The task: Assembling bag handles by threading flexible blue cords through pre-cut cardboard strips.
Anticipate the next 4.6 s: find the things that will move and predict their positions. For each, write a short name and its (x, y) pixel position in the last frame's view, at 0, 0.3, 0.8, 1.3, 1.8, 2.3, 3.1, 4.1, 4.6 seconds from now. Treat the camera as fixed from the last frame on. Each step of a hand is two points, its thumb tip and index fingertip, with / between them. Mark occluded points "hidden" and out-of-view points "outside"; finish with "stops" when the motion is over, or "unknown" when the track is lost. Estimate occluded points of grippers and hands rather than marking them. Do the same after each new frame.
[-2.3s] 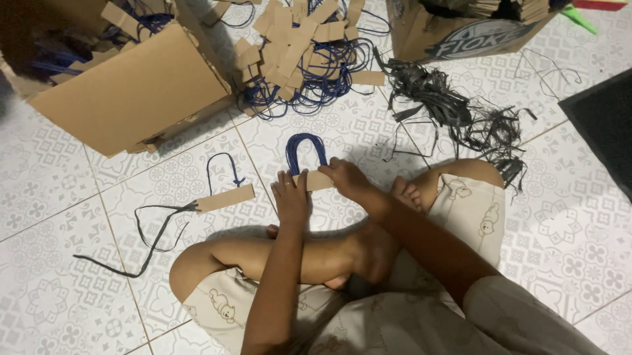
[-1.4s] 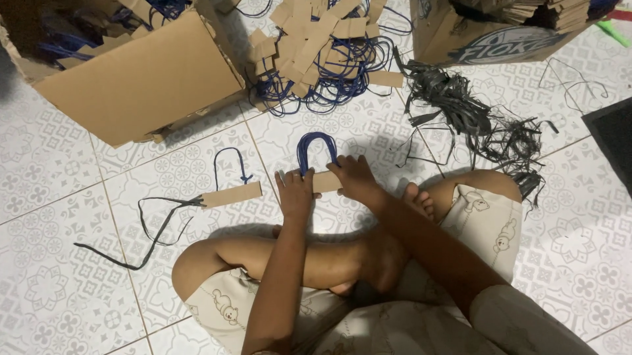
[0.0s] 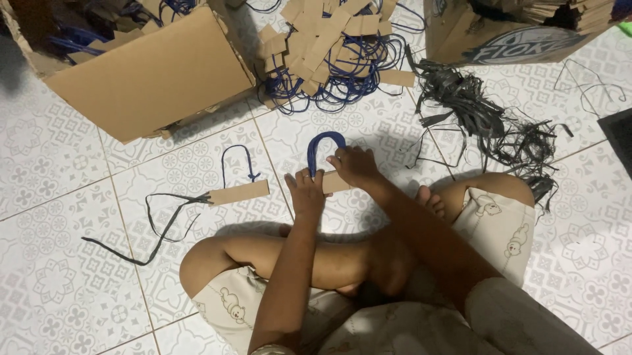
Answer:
left hand: (326, 194)/(319, 172) (327, 192)/(318, 173) (328, 195)/(318, 172) (326, 194)/(321, 171) (329, 196)/(320, 171) (327, 195)/(320, 173) (321, 203)/(306, 158) (313, 201)/(304, 170) (351, 193)/(334, 159)
right hand: (328, 157)/(337, 159) (329, 161)/(338, 158) (332, 172)/(334, 155) (352, 197)/(336, 162) (351, 193)/(336, 166) (354, 188)/(339, 170) (354, 200)/(351, 150) (361, 191)/(351, 166) (348, 182)/(345, 174)

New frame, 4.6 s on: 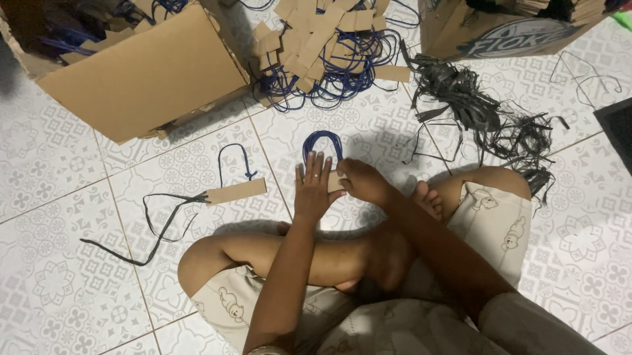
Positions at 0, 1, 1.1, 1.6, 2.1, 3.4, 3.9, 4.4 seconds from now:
stack of cardboard handles with blue cords: (331, 177) (320, 156) stops
pair of cardboard handles with blue cords: hidden hidden hidden (324, 52) (301, 85) (314, 177) (312, 165) (308, 174)
left hand: (348, 191)/(330, 157) (349, 193)/(327, 156) (349, 178)/(324, 148) (329, 156)/(325, 145) (276, 146)/(290, 128) (302, 168)/(304, 148) (283, 163)/(290, 144) (315, 178)/(308, 155)
right hand: (344, 181)/(340, 173) (347, 125)/(346, 127) (349, 106)/(348, 108) (345, 90)/(344, 82) (348, 101)/(344, 101) (374, 152)/(379, 125) (363, 158)/(358, 152) (330, 182)/(330, 166)

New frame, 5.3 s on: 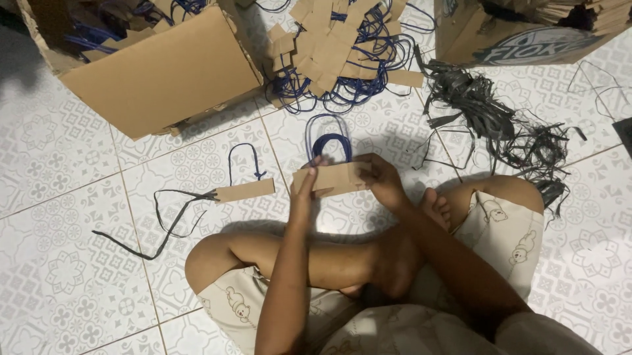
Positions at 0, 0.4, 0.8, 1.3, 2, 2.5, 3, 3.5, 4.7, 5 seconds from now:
stack of cardboard handles with blue cords: (334, 153) (336, 179) (337, 179) (338, 178) (340, 178) (338, 178) (334, 171) stops
cardboard handle with blue cord: hidden hidden hidden hidden hidden hidden hidden hidden (361, 41) (329, 143)
left hand: (317, 169)/(315, 160) (323, 184)/(312, 177) (330, 208)/(311, 170) (344, 188)/(305, 165) (335, 208)/(310, 165) (309, 184)/(313, 178) (343, 202)/(335, 158) (353, 199)/(342, 160) (309, 144)/(309, 136) (288, 143)/(298, 133)
right hand: (357, 172)/(354, 160) (362, 181)/(358, 167) (360, 200)/(361, 165) (352, 173)/(369, 153) (356, 192)/(366, 149) (362, 189)/(356, 168) (382, 165)/(383, 139) (375, 148)/(380, 134) (365, 65)/(364, 64) (351, 126)/(348, 123)

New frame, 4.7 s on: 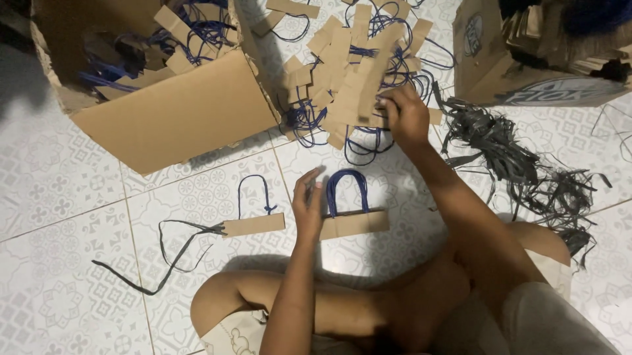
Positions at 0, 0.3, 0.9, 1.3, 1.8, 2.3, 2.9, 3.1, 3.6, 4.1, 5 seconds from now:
stack of cardboard handles with blue cords: (353, 218) (353, 218) (353, 218) (353, 218) (348, 227) (348, 232) (349, 227) (349, 226) (351, 229) stops
cardboard handle with blue cord: (379, 77) (342, 180) (341, 214) (344, 216) (348, 217) (344, 219) hidden hidden hidden hidden hidden
left hand: (321, 180)/(321, 171) (300, 180)/(309, 165) (322, 212)/(305, 197) (333, 225)/(323, 207) (345, 227)/(336, 207) (343, 240)/(327, 206) (342, 234)/(336, 199) (341, 233)/(335, 202) (343, 238)/(336, 197) (335, 235)/(334, 202) (352, 206)/(332, 184)
right hand: (382, 101)/(381, 100) (366, 165)/(363, 159) (370, 223)/(378, 191) (369, 218)/(365, 203) (367, 227)/(362, 208) (365, 231)/(354, 214) (364, 232)/(366, 205) (364, 231)/(363, 206) (358, 239)/(374, 190) (369, 232)/(367, 193) (392, 158)/(394, 151)

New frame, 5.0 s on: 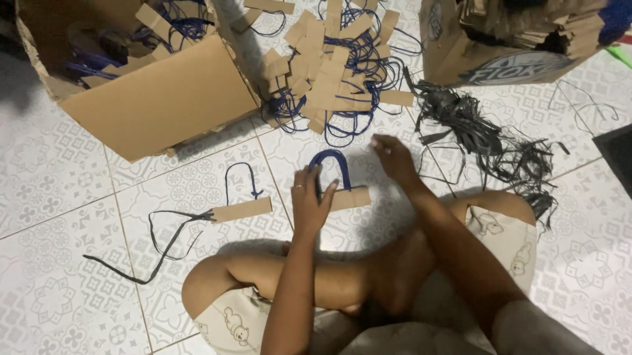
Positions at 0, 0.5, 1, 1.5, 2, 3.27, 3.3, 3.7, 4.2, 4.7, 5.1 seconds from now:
cardboard handle with blue cord: hidden hidden (365, 70) (315, 186) (323, 191) (337, 199) (337, 200) (336, 201) (335, 202) hidden hidden
left hand: (338, 184)/(318, 166) (328, 181)/(328, 172) (326, 182)/(327, 173) (325, 186)/(309, 174) (320, 187)/(313, 188) (321, 201)/(307, 193) (321, 202)/(308, 195) (336, 200)/(340, 186) (351, 215)/(341, 189) (360, 213)/(341, 185) (348, 190)/(339, 178)
right hand: (373, 141)/(374, 135) (373, 120)/(372, 113) (387, 107)/(386, 103) (361, 159)/(354, 158) (350, 179)/(350, 175) (360, 200)/(359, 188) (360, 200)/(359, 189) (355, 205)/(351, 194) (357, 208)/(349, 195) (365, 163)/(363, 159) (369, 123)/(377, 114)

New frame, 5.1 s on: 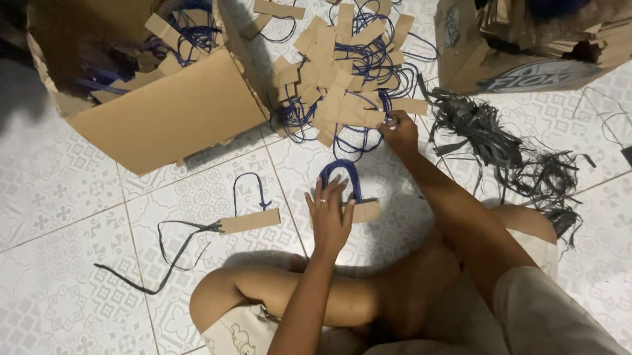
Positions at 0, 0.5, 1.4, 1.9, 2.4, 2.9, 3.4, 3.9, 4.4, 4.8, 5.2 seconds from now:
loose bunch of cardboard handles with blue cords: (357, 116) (376, 108) (400, 107) (342, 179) (322, 166) (326, 173) (333, 179) (330, 185) (329, 193) (329, 189) (333, 186)
left hand: (356, 200)/(347, 187) (347, 194)/(347, 187) (348, 195)/(348, 185) (365, 203)/(326, 162) (334, 190)/(329, 188) (323, 194)/(323, 186) (337, 191)/(331, 195) (311, 202)/(324, 180) (291, 209)/(324, 180) (329, 248)/(329, 207) (340, 205)/(339, 188)
right hand: (379, 126)/(388, 116) (401, 105)/(403, 104) (441, 74)/(432, 70) (390, 133)/(382, 132) (352, 186)/(353, 181) (344, 214)/(338, 193) (360, 191)/(353, 175) (354, 198)/(352, 177) (356, 201)/(339, 182) (349, 200)/(338, 185) (352, 203)/(346, 187)

